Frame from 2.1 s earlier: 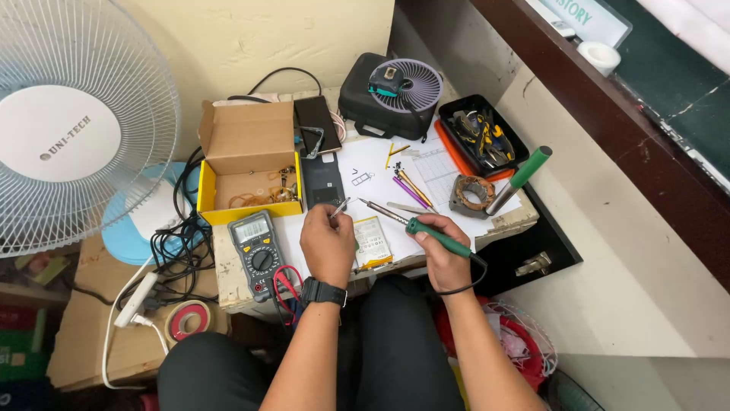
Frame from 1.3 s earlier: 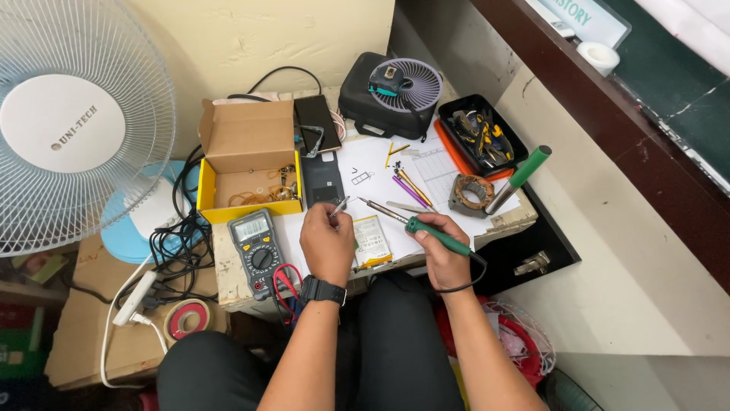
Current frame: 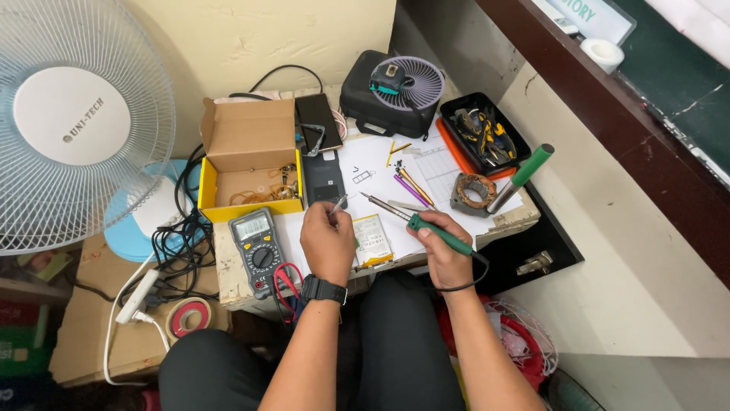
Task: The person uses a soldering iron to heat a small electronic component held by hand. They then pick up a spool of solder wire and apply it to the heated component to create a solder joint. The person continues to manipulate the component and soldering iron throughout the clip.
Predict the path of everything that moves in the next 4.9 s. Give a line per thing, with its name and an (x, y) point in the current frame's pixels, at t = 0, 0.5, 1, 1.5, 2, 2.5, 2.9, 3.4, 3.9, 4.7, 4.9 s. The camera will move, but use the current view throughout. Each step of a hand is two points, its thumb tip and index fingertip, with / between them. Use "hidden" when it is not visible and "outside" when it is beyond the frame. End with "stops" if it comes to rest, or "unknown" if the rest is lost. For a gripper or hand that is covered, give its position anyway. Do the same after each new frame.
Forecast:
small bundle of silver solder wire: (339, 204) (340, 205) (340, 203) (340, 203) (340, 204) (339, 204) (340, 204) (340, 203) (340, 204) (350, 229) hidden
left hand: (335, 213)/(336, 212) (335, 214)/(336, 212) (335, 214)/(336, 212) (334, 214)/(336, 213) (335, 214)/(336, 212) (335, 214)/(336, 211) (334, 214)/(336, 211) (335, 215)/(336, 212) (335, 215)/(337, 213) (351, 215)/(355, 212) (386, 242)/(386, 238)

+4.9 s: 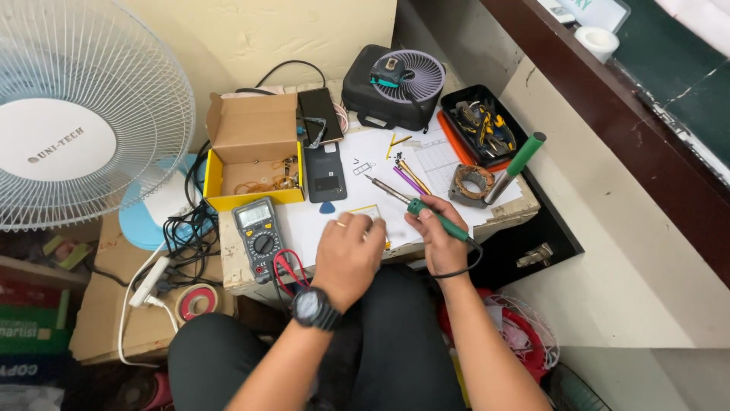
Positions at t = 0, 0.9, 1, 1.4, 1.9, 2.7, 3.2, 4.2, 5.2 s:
small bundle of silver solder wire: hidden hidden hidden (362, 326) (387, 302) hidden hidden (328, 240) (324, 217)
left hand: (381, 229)/(380, 225) (314, 296)/(317, 288) (311, 300)/(312, 292) (353, 316)/(346, 317) (363, 307)/(372, 299) (402, 358)/(394, 368) (393, 352)/(387, 363) (336, 225)/(336, 217) (333, 205)/(332, 204)

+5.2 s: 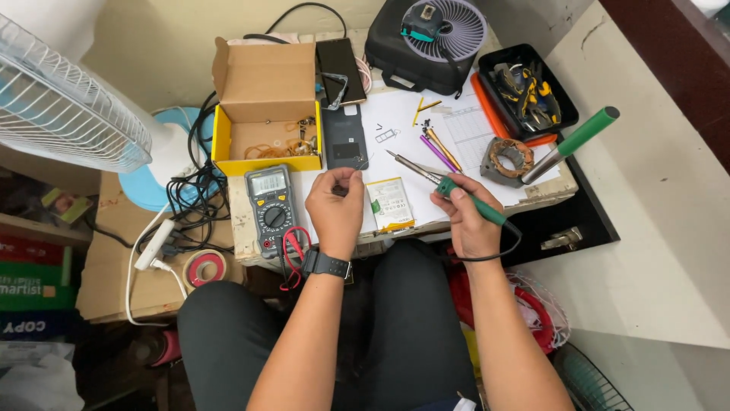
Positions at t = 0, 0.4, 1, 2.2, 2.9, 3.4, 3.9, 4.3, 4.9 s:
right hand: (455, 190)/(452, 178) (452, 191)/(450, 180) (448, 193)/(447, 181) (447, 193)/(446, 181) (446, 193)/(445, 180) (443, 195)/(444, 181) stops

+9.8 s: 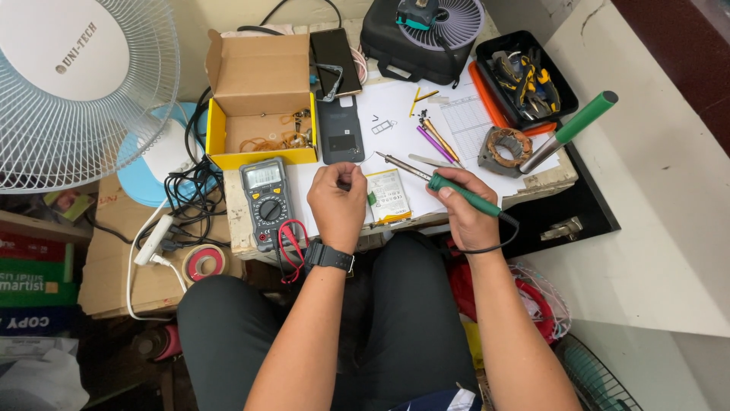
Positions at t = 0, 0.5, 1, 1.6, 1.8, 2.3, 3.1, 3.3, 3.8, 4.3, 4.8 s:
green-handled soldering iron: (440, 184) (439, 184) (436, 185) (446, 176) (458, 178) (472, 192) (441, 181) (441, 185) (434, 188) stops
small bundle of silver solder wire: (344, 184) (344, 184) (345, 184) (345, 180) (342, 181) (345, 179) (350, 176) (354, 178) stops
right hand: (441, 188)/(442, 172) (440, 188)/(441, 173) (435, 186)/(437, 172) (440, 180)/(447, 163) (454, 178)/(461, 164) (469, 193)/(476, 180) (433, 183)/(439, 169) (431, 185)/(437, 172) (426, 190)/(430, 176) stops

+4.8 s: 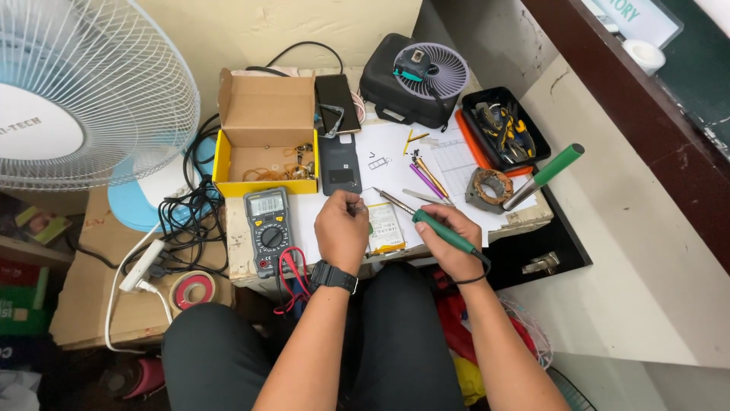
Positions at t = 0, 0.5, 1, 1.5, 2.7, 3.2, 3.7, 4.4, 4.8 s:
green-handled soldering iron: (425, 219) (424, 220) (424, 219) (423, 220) hidden hidden hidden (446, 191) (438, 189)

